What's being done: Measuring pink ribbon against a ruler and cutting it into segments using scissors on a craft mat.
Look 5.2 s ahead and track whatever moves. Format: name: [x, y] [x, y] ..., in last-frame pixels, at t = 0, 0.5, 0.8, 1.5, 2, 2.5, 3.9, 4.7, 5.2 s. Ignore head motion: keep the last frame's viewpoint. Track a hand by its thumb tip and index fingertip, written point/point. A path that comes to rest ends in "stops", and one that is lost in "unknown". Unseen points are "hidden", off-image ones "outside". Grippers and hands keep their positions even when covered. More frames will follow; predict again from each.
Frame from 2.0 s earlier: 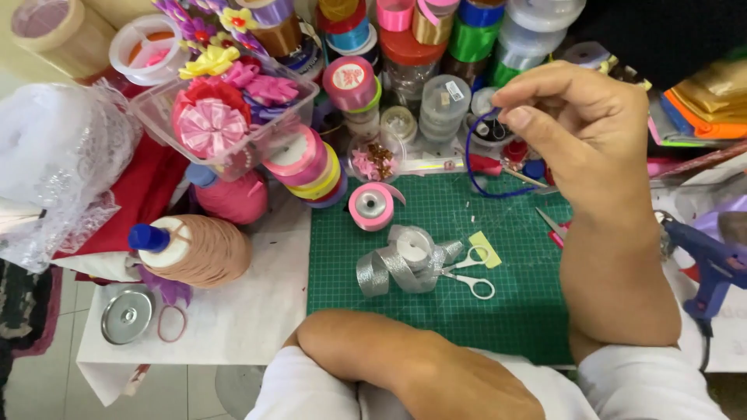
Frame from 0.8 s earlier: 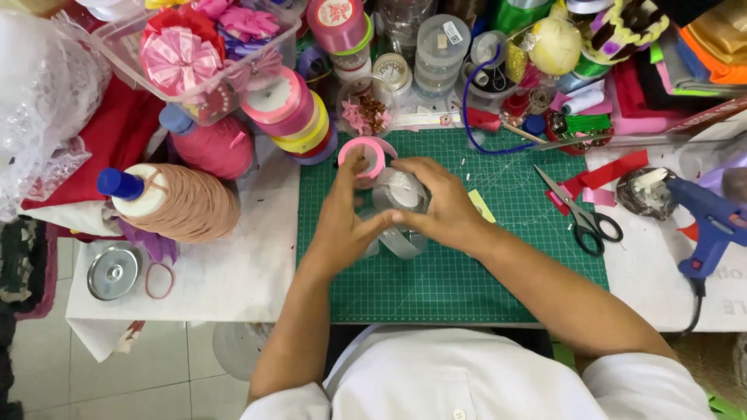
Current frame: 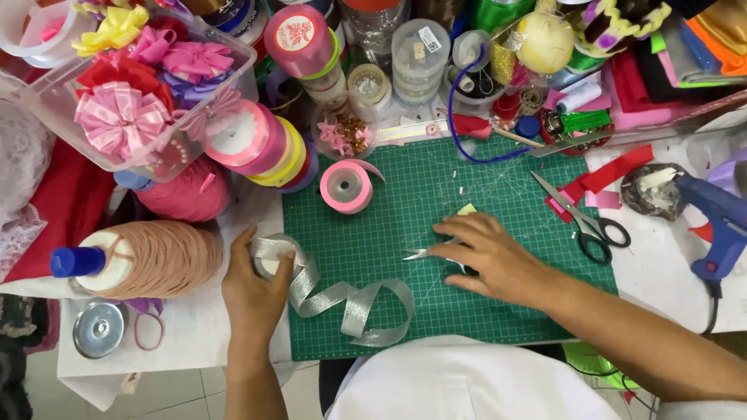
small white scissors: [441, 253] [469, 183] [518, 198] stops
pale yellow ribbon scrap: [468, 215] [489, 208] [502, 204] stops
pink ribbon roll: [345, 186] [345, 186] [349, 186] [367, 206] [379, 218] [392, 241] stops
pink satin ribbon strip: hidden hidden [373, 170] [396, 175] [444, 176] [469, 144] [462, 174] [526, 105] [389, 120]
left hand: [291, 253]/[255, 230] [327, 232]/[303, 217] [376, 208]/[320, 163] [397, 226]/[359, 151] [381, 240]/[389, 177] [430, 175]/[436, 164] [449, 174]/[478, 157] [519, 125]/[522, 126] [380, 97]/[371, 76]
right hand: [447, 275]/[434, 248] [461, 202]/[457, 182] [385, 189]/[381, 167] [424, 168]/[418, 168] [487, 167]/[480, 165] [506, 123]/[497, 119] [591, 204]/[591, 206] [446, 230]/[438, 209] [610, 155]/[611, 153]

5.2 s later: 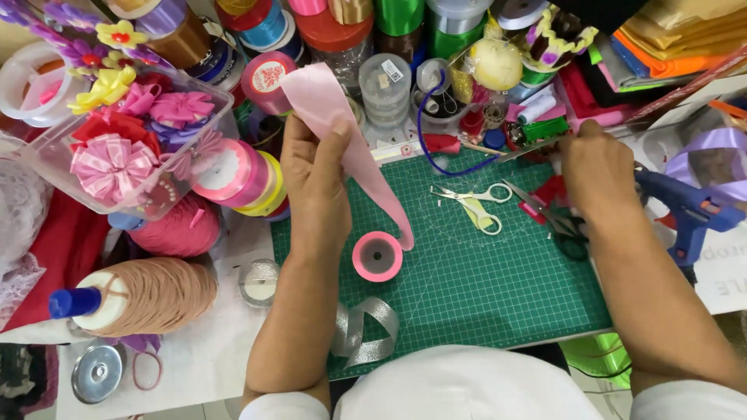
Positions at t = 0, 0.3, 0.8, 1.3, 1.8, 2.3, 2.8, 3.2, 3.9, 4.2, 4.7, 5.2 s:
pink satin ribbon strip: [350, 146] [355, 156] [372, 162] [372, 169] [379, 166] [378, 166] [382, 166] [375, 164] [359, 156] [369, 160] [352, 163] [384, 204]
clear plastic ruler: hidden hidden [447, 147] [395, 198] [383, 207] [383, 202] [385, 203] [376, 206] [374, 205] [386, 198] [475, 101] [442, 251]
left hand: [340, 126]/[331, 109] [350, 136]/[324, 107] [347, 123]/[349, 107] [337, 124]/[348, 123] [339, 121]/[343, 109] [328, 117]/[339, 108] [330, 118]/[339, 117] [327, 121]/[336, 112] [334, 120]/[322, 93] [351, 124]/[335, 86] [319, 122]/[318, 111] [400, 192]/[370, 93]
right hand: [574, 159]/[574, 156] [561, 173]/[547, 158] [462, 144]/[448, 130] [342, 124]/[349, 92] [534, 239]/[528, 226] [674, 255]/[697, 246] [674, 249]/[689, 243] [636, 281]/[666, 282] [355, 178]/[362, 170] [372, 173]/[378, 178] [470, 95]/[466, 103] [510, 194]/[503, 186]

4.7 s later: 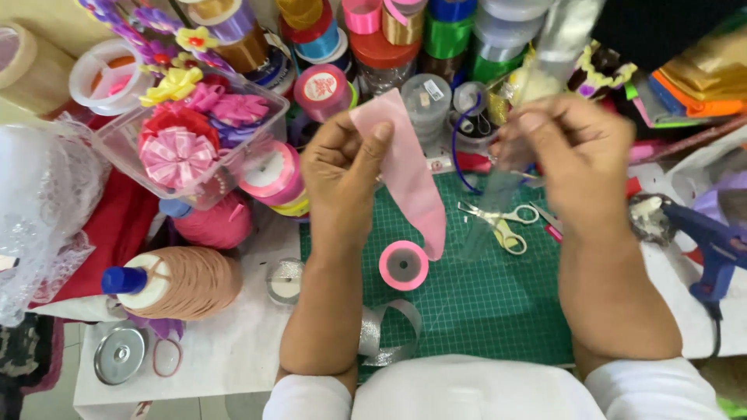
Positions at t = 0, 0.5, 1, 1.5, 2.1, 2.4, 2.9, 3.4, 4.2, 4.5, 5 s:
pink satin ribbon strip: [407, 169] [433, 210] [460, 228] [464, 231] [461, 232] [459, 233] [460, 234] [460, 234] [465, 241] stops
clear plastic ruler: [528, 123] [482, 260] stops
black-handled scissors: [549, 218] [549, 218] [597, 259] [547, 287] [519, 284] [517, 282] [518, 281] [515, 283] stops
left hand: [383, 129]/[381, 119] [451, 200]/[430, 107] [472, 217]/[488, 141] [479, 210]/[490, 134] [482, 216]/[494, 139] [481, 218]/[493, 141] [475, 217]/[494, 142] [471, 217]/[494, 143] [483, 223]/[502, 153] stops
right hand: [521, 117]/[516, 124] [541, 215]/[533, 206] [613, 292]/[621, 275] [568, 331]/[523, 310] [510, 322]/[506, 309] [514, 321]/[509, 310] [516, 320]/[510, 314] [510, 317]/[509, 314] [509, 318]/[511, 315] [506, 314]/[510, 315] [506, 311]/[512, 314]

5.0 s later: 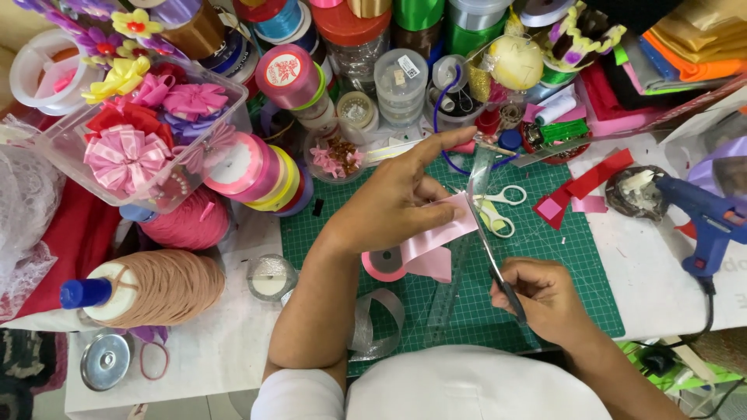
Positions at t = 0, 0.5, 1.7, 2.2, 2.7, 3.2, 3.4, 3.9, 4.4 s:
pink satin ribbon strip: [438, 231] [407, 182] [390, 150] [359, 130] [368, 132] [369, 134] [368, 136] stops
clear plastic ruler: [458, 251] [458, 251] [555, 202] [381, 175] [384, 179] [384, 177] [382, 179] stops
black-handled scissors: [497, 274] [590, 244] [575, 254] stops
left hand: [456, 209]/[473, 131] [409, 142]/[383, 70] [350, 98]/[288, 50] [298, 100]/[266, 63] [341, 98]/[254, 56] [343, 101]/[252, 58] [341, 101]/[248, 59] [312, 92]/[226, 59] [311, 92]/[227, 64]
right hand: [490, 298]/[496, 300] [602, 269]/[614, 253] [537, 228]/[581, 211] [386, 187]/[376, 160] [376, 194]/[368, 163] [373, 197]/[369, 163] [376, 198]/[385, 156] [402, 168]/[383, 169] [401, 167]/[393, 165]

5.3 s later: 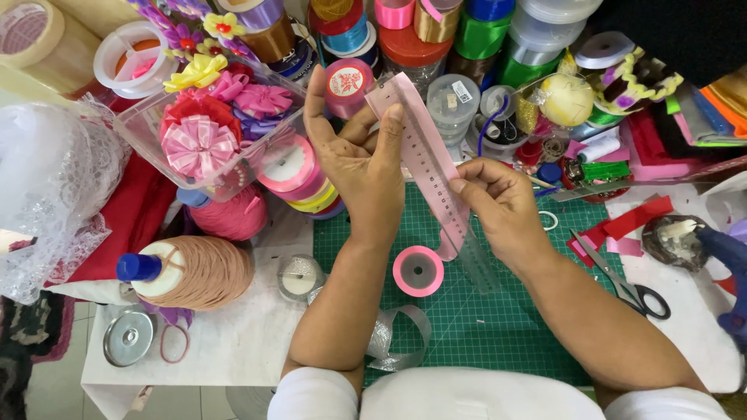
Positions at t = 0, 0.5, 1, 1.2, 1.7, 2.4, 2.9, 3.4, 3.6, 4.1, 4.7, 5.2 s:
pink satin ribbon strip: [431, 159] [434, 160] [440, 159] [444, 156] [481, 147] [485, 145] [476, 152] [477, 163] [477, 163] [478, 163] [479, 169] [473, 178]
clear plastic ruler: [435, 192] [445, 194] [454, 191] [473, 195] [553, 264] [536, 292] [545, 297] stops
left hand: [394, 109]/[321, 73] [401, 110]/[330, 75] [411, 115]/[338, 71] [414, 116]/[357, 68] [463, 162]/[434, 103] [498, 239]/[506, 216] [500, 232]/[500, 216] [479, 159]/[463, 107] [477, 155]/[448, 98] [480, 154]/[447, 98] [482, 156]/[480, 140] [478, 157]/[481, 141]
right hand: [454, 181]/[448, 184] [455, 178]/[449, 183] [461, 175]/[454, 179] [469, 168]/[463, 169] [498, 141]/[496, 140] [500, 143]/[497, 138] [489, 150]/[486, 143] [491, 153]/[490, 146] [491, 152]/[490, 145] [490, 151]/[492, 144] [492, 154]/[502, 150] [492, 157]/[499, 143]

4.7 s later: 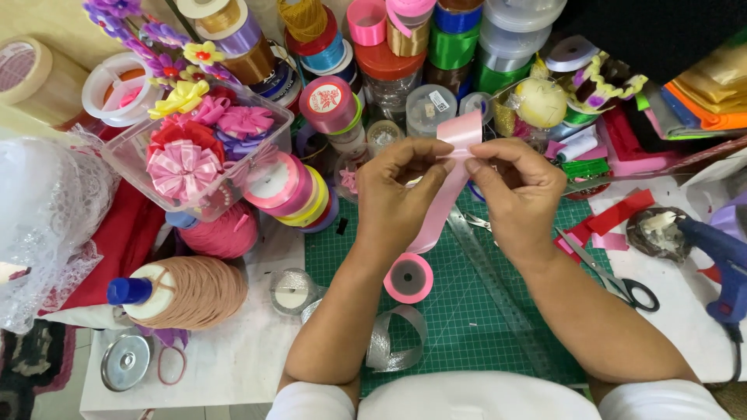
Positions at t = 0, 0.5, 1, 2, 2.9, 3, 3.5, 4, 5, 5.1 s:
pink satin ribbon strip: [452, 175] [446, 184] [444, 192] [439, 198] [449, 196] [449, 196] [450, 198] [452, 199] [461, 198] [461, 198]
left hand: [453, 163]/[449, 148] [448, 164]/[448, 149] [449, 161]/[452, 156] [457, 165]/[453, 162] [454, 196]/[457, 157] [454, 195]/[459, 158] [456, 198]/[465, 161] [457, 198]/[466, 163] [454, 205]/[451, 202] [452, 205]/[450, 202]
right hand: [464, 160]/[473, 156] [463, 163]/[468, 149] [468, 158]/[467, 148] [471, 161]/[470, 155] [479, 156]/[480, 150] stops

